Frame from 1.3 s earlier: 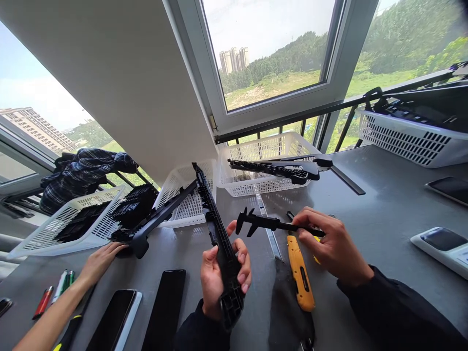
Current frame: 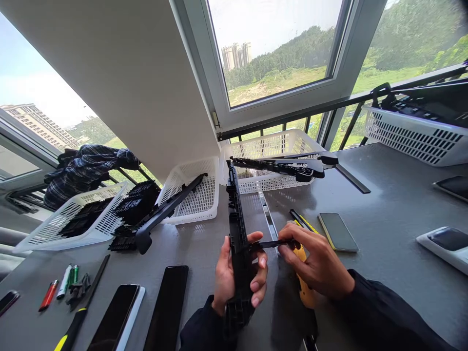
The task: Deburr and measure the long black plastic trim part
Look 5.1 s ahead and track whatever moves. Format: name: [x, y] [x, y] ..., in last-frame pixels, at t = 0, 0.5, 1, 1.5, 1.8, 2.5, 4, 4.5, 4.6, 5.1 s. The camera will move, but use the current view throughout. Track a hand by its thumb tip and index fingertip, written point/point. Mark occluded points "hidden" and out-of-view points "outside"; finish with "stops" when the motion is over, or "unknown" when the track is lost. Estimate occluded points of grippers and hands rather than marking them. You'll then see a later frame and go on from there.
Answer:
left hand: [229, 235]/[261, 233] [229, 235]/[262, 237] [230, 237]/[264, 241] [229, 236]/[266, 240] [228, 236]/[265, 240] [224, 239]/[264, 241] [224, 240]/[262, 277] stops
right hand: [280, 243]/[281, 248] [278, 244]/[280, 249] [278, 247]/[276, 245] [285, 250]/[285, 253] [284, 250]/[284, 251] [275, 250]/[267, 248] [274, 245]/[274, 235] [275, 247]/[274, 245] [275, 249]/[273, 245] [275, 251]/[271, 241]

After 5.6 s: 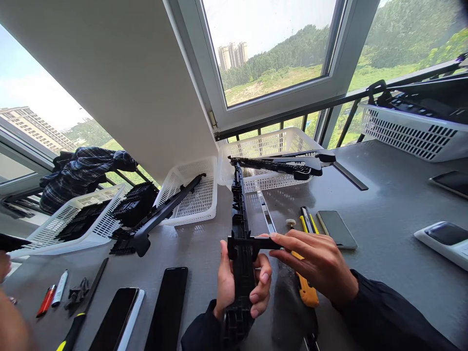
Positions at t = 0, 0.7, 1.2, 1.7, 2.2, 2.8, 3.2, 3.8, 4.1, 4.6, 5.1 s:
long black plastic trim part: [242, 255] [251, 257] [251, 263] [252, 263] [256, 268] [258, 276] [259, 277] [258, 278] [258, 277] [257, 278] [257, 273]
black caliper: [266, 244] [275, 229] [273, 233] [273, 236] [286, 223] [281, 227] [284, 226] [283, 226] [284, 225] [282, 226] [291, 224]
left hand: [224, 239]/[262, 272] [237, 241]/[275, 261] [233, 237]/[272, 272] [237, 237]/[273, 277] [234, 239]/[273, 236] [245, 241]/[281, 249] [247, 242]/[284, 253] [247, 243]/[282, 247] [247, 242]/[282, 246] stops
right hand: [275, 251]/[268, 238] [283, 237]/[277, 222] [280, 241]/[270, 226] [279, 244]/[269, 229] [288, 233]/[282, 217] [287, 238]/[278, 218] [290, 236]/[280, 216] [290, 236]/[279, 217] [291, 236]/[280, 216] [288, 236]/[279, 217] [290, 233]/[283, 217]

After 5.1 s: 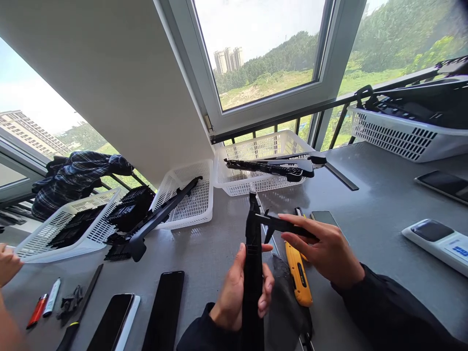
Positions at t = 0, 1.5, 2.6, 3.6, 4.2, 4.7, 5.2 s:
long black plastic trim part: [253, 275] [239, 275] [245, 279] [245, 280] stops
black caliper: [285, 226] [279, 245] [256, 243] [263, 238] [271, 225] [273, 220] [265, 237]
left hand: [243, 243]/[274, 246] [234, 239]/[244, 254] [239, 240]/[253, 258] [240, 240]/[255, 254] [243, 242]/[256, 253] stops
right hand: [284, 234]/[277, 219] [279, 235]/[269, 217] [267, 262]/[255, 252] [276, 253]/[270, 251] [290, 238]/[290, 243] [302, 218]/[308, 217] [288, 227]/[293, 218]

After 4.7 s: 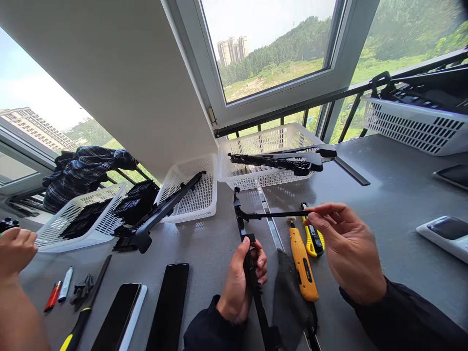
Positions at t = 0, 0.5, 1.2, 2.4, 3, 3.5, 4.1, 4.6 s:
long black plastic trim part: [252, 273] [252, 274] [255, 273] [254, 272] [257, 269] [251, 267] [248, 265] [232, 264]
black caliper: [278, 214] [270, 231] [272, 235] [270, 242] [266, 244] [262, 240] [272, 219] [268, 223]
left hand: [248, 237]/[261, 248] [250, 235]/[259, 249] [250, 235]/[258, 249] [250, 236]/[261, 249] [256, 239]/[267, 241] [246, 239]/[263, 243] [245, 237]/[258, 248] [226, 237]/[241, 235]
right hand: [309, 212]/[315, 211] [294, 221]/[300, 212] [294, 229]/[287, 224] [293, 232]/[284, 221] [286, 244]/[274, 235] [279, 247]/[270, 244] [289, 224]/[283, 223] [293, 226]/[286, 221]

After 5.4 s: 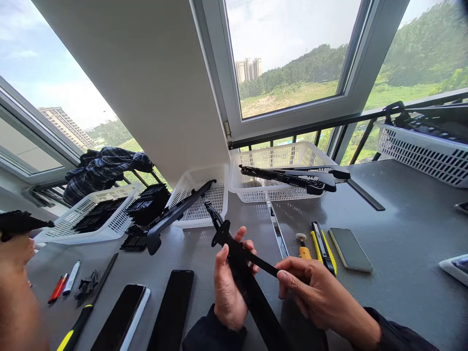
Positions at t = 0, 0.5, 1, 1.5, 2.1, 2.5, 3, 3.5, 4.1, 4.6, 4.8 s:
long black plastic trim part: [247, 283] [250, 284] [246, 287] [248, 287] [250, 288] [251, 287] [260, 291] [251, 291] [249, 291] [244, 292] [245, 292]
black caliper: [256, 260] [257, 261] [252, 257] [256, 256] [259, 255] [260, 255] [265, 256] [260, 261] [260, 260] [251, 257] [253, 257]
left hand: [228, 242]/[242, 231] [228, 238]/[242, 237] [218, 236]/[227, 236] [234, 237]/[232, 232] [242, 239]/[241, 238] [244, 240]/[245, 243] [263, 250]/[264, 258] [244, 241]/[244, 243] [232, 235]/[243, 237] [228, 235]/[227, 237] [229, 234]/[229, 236]
right hand: [274, 272]/[274, 283] [272, 272]/[284, 291] [273, 269]/[282, 285] [274, 267]/[284, 283] [276, 266]/[284, 281] [275, 266]/[283, 282] [275, 269]/[284, 284] [272, 279]/[283, 292] [275, 280]/[284, 292] [284, 286]/[260, 271] [287, 287]/[260, 263]

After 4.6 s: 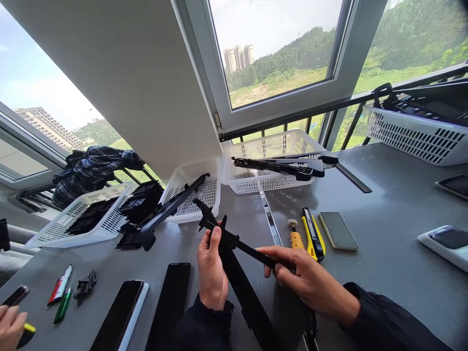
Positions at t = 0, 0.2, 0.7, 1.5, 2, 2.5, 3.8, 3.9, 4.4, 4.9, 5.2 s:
long black plastic trim part: [237, 279] [238, 278] [252, 277] [251, 267] [250, 260] [260, 270] [254, 271] stops
black caliper: [241, 246] [243, 245] [270, 240] [265, 250] [238, 231] stops
yellow and black utility knife: [313, 233] [313, 233] [313, 233] [313, 233] [313, 233] [311, 227] [291, 242] [293, 240] stops
left hand: [219, 226]/[220, 228] [220, 225]/[222, 227] [252, 238]/[261, 243] [253, 237]/[251, 233] [247, 235]/[260, 255] [263, 261]/[264, 242] [257, 253]/[262, 240] stops
right hand: [275, 270]/[253, 258] [278, 271]/[253, 251] [278, 242]/[272, 256] [269, 261]/[260, 259] [301, 234]/[300, 228] [310, 234]/[319, 232] [286, 251]/[286, 246] [287, 250]/[287, 246] [291, 245]/[290, 240] [290, 246]/[290, 244] [290, 246]/[290, 244]

